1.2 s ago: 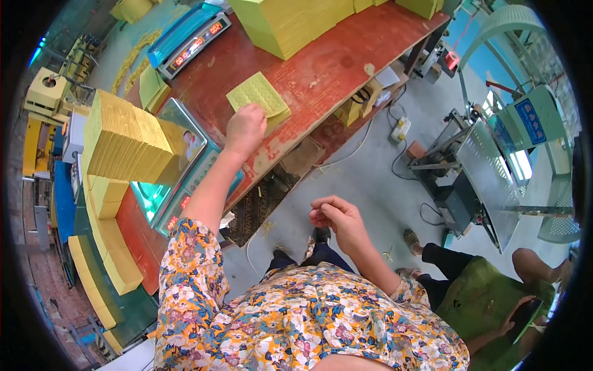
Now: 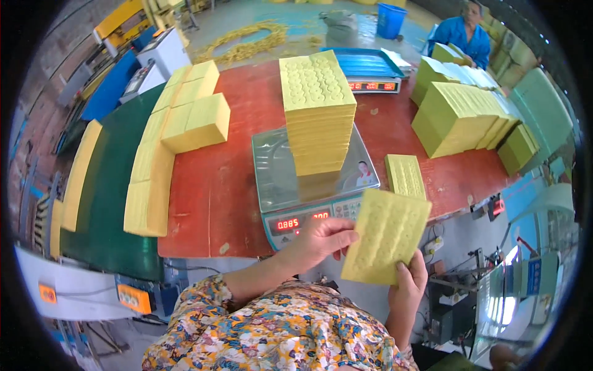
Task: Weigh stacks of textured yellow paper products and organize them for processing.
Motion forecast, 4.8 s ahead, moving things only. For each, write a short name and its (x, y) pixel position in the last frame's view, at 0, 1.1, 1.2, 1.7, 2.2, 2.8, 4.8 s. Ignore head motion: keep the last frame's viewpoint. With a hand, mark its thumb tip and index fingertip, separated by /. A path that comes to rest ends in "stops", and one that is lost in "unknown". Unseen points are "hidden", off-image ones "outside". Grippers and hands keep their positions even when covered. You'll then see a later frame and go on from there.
tall stack of yellow embossed paper: (318, 115) (318, 115) (318, 115) (318, 115) (318, 115) (318, 115) (337, 139)
thin bunch of yellow embossed sheets: (385, 237) (314, 77) (314, 78) (314, 77) hidden hidden hidden
left hand: (355, 235)/(359, 235) (289, 68)/(281, 81) (289, 69)/(282, 81) (285, 74)/(280, 86) (206, 176)/(208, 185) (207, 178)/(211, 186) (304, 114)/(309, 103)
right hand: (399, 266)/(401, 245) (339, 82)/(344, 70) (340, 83)/(345, 72) (345, 85)/(348, 77) (374, 223)/(368, 216) (368, 244)/(365, 237) (361, 187)/(360, 184)

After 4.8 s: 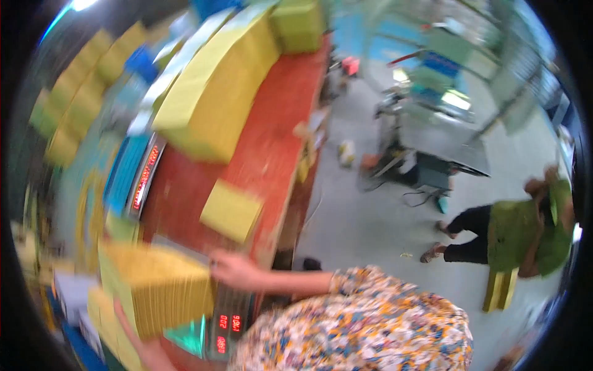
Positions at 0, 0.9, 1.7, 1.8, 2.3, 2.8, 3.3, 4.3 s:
tall stack of yellow embossed paper: (156, 288) (265, 122) (300, 62) (299, 53) (302, 30) (300, 22) hidden hidden
left hand: (127, 313)/(124, 290) (228, 131)/(237, 128) (300, 83)/(300, 55) (298, 76)/(299, 48) (298, 48)/(303, 24) (312, 33)/(312, 24) (225, 199)/(195, 186) (125, 311)/(120, 307)
right hand: (213, 271)/(213, 264) (310, 132)/(299, 137) (319, 114)/(318, 114) (318, 104)/(315, 102) (299, 74)/(298, 66) (313, 81)/(315, 78) (247, 188)/(233, 192) outside

